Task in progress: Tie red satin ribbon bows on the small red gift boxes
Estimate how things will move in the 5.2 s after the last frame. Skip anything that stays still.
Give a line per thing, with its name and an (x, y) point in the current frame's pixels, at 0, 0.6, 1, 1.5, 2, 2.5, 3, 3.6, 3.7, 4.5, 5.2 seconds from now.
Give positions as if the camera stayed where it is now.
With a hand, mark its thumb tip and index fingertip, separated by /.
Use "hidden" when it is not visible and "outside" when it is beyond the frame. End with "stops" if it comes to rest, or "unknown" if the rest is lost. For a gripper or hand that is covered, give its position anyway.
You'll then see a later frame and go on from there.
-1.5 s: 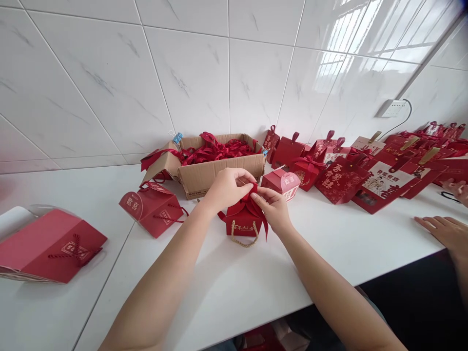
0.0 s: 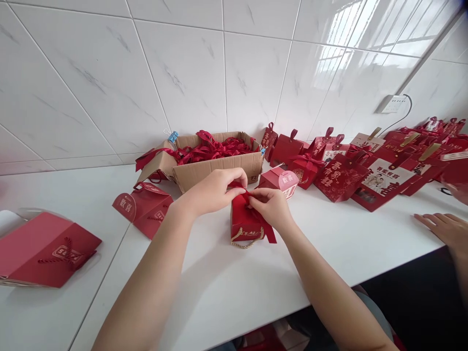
red satin ribbon: (246, 199) (249, 200) (254, 196) (254, 194) (251, 193) (252, 192) (253, 191) (253, 191) (254, 190) (256, 193) (255, 199)
left hand: (244, 190)/(245, 192) (250, 177)/(246, 172) (256, 190)/(255, 195) (257, 196)/(252, 193) (253, 192)/(249, 192) (255, 191)/(251, 191) (253, 190)/(254, 179) (252, 190)/(258, 177) (251, 191)/(251, 182) (256, 198)/(250, 200) (247, 200)/(249, 202)
right hand: (249, 200)/(243, 198) (247, 197)/(246, 204) (252, 192)/(259, 188) (255, 190)/(254, 190) (250, 198)/(251, 188) (258, 193)/(252, 189) (255, 194)/(253, 191) (256, 194)/(257, 188) (257, 192)/(259, 188) (265, 181)/(256, 185) (259, 203)/(254, 187)

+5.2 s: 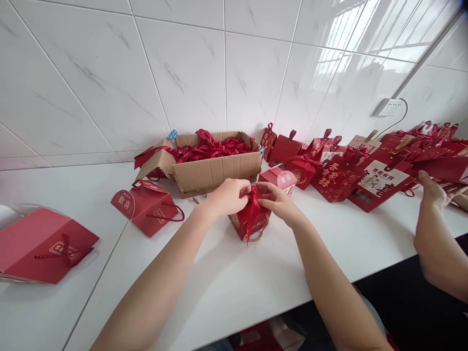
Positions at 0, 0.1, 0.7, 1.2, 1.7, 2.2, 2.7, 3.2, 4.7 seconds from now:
small red gift box with gold rope handles: (249, 218) (249, 219) (235, 225) (237, 221) stops
red satin ribbon: (253, 198) (251, 200) (230, 206) (235, 204) (238, 204) stops
left hand: (245, 200)/(248, 202) (243, 200)/(247, 202) (225, 207)/(228, 206) (229, 206)/(232, 206) (232, 205)/(234, 208) (231, 205)/(234, 206) (230, 203)/(234, 206) (231, 201)/(235, 206) (229, 202)/(231, 205)
right hand: (257, 202)/(253, 186) (255, 203)/(251, 187) (239, 212)/(239, 199) (249, 205)/(247, 207) (248, 208)/(242, 199) (246, 207)/(243, 197) (247, 214)/(245, 190) (245, 207)/(234, 204) (251, 202)/(243, 202)

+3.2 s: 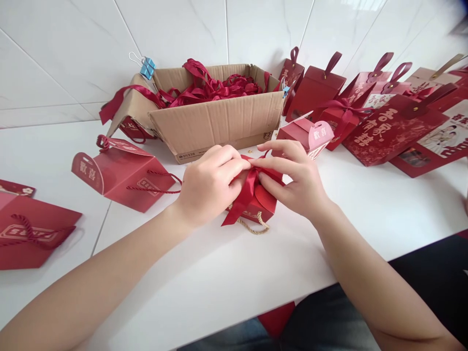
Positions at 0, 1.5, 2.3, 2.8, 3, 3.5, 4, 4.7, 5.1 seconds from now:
left hand: (242, 165)/(248, 172) (238, 167)/(243, 170) (227, 165)/(234, 168) (239, 170)/(249, 166) (239, 170)/(255, 168) (237, 169)/(251, 172) (238, 168)/(251, 168) (233, 166)/(245, 165) (232, 167)/(243, 167)
right hand: (263, 172)/(247, 169) (274, 166)/(262, 166) (284, 163)/(256, 164) (283, 160)/(261, 164) (286, 157)/(264, 162) (283, 160)/(264, 163) (280, 161)/(265, 162) (280, 170)/(250, 172) (283, 173)/(250, 173)

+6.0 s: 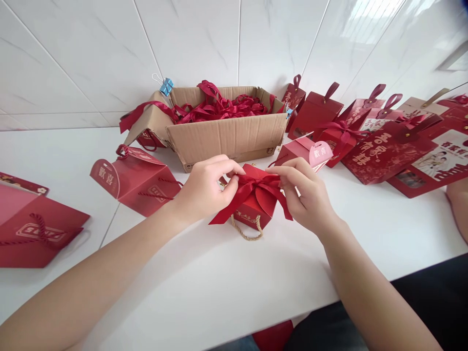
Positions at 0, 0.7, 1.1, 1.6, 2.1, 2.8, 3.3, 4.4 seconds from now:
red satin ribbon: (256, 183) (264, 187) (265, 188) (264, 188) (253, 185) (249, 185) (254, 186) (255, 182)
left hand: (234, 178)/(244, 178) (257, 186)/(258, 188) (253, 188)/(254, 190) (255, 188)/(255, 190) (243, 182)/(245, 180) (243, 178)/(240, 178) (249, 173)/(231, 188) (245, 164)/(232, 173)
right hand: (286, 181)/(265, 174) (285, 176)/(272, 178) (288, 174)/(281, 180) (287, 175)/(295, 183) (266, 182)/(261, 179) (260, 183)/(258, 183) (274, 179)/(291, 192) (282, 176)/(296, 188)

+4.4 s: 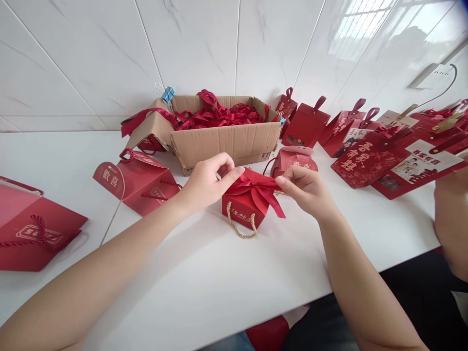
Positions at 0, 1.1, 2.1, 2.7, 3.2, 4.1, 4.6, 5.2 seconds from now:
red satin ribbon: (252, 183) (248, 187) (246, 185) (248, 186) (248, 186) (251, 184) (250, 190) (248, 195)
left hand: (244, 167)/(231, 175) (239, 193)/(240, 205) (258, 211)/(262, 208) (251, 218)/(255, 230) (245, 229)/(252, 241) (247, 178)/(242, 175) (247, 188)/(235, 189) (234, 190)/(231, 192)
right hand: (277, 178)/(289, 189) (245, 171)/(247, 177) (240, 170)/(248, 178) (242, 169)/(247, 176) (241, 170)/(247, 177) (272, 191)/(272, 177) (272, 188)/(267, 179) (277, 191)/(267, 193)

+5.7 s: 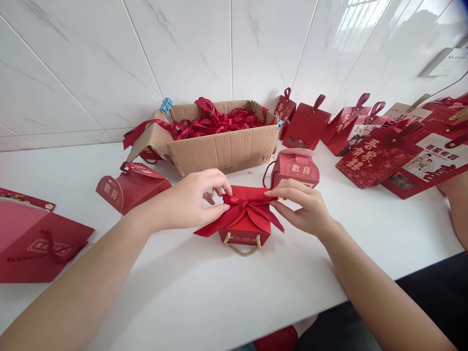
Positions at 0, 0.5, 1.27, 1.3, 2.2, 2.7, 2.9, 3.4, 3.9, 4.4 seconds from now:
red satin ribbon: (245, 204) (241, 200) (242, 197) (242, 197) (252, 192) (251, 196) (249, 195) (250, 196) (252, 197) (257, 196)
left hand: (226, 206)/(230, 202) (225, 193)/(223, 198) (219, 191)/(221, 197) (219, 191)/(221, 197) (251, 193)/(246, 198) (243, 194)/(242, 201) (244, 194)/(243, 201) (243, 195)/(245, 201) (244, 195)/(245, 202) (248, 189)/(253, 175)
right hand: (274, 201)/(265, 199) (275, 207)/(268, 209) (276, 208)/(270, 213) (276, 207)/(271, 211) (267, 215)/(268, 211) (273, 215)/(273, 218) (260, 230)/(258, 233) (256, 237)/(247, 238) (253, 240)/(244, 242) (303, 199)/(281, 202)

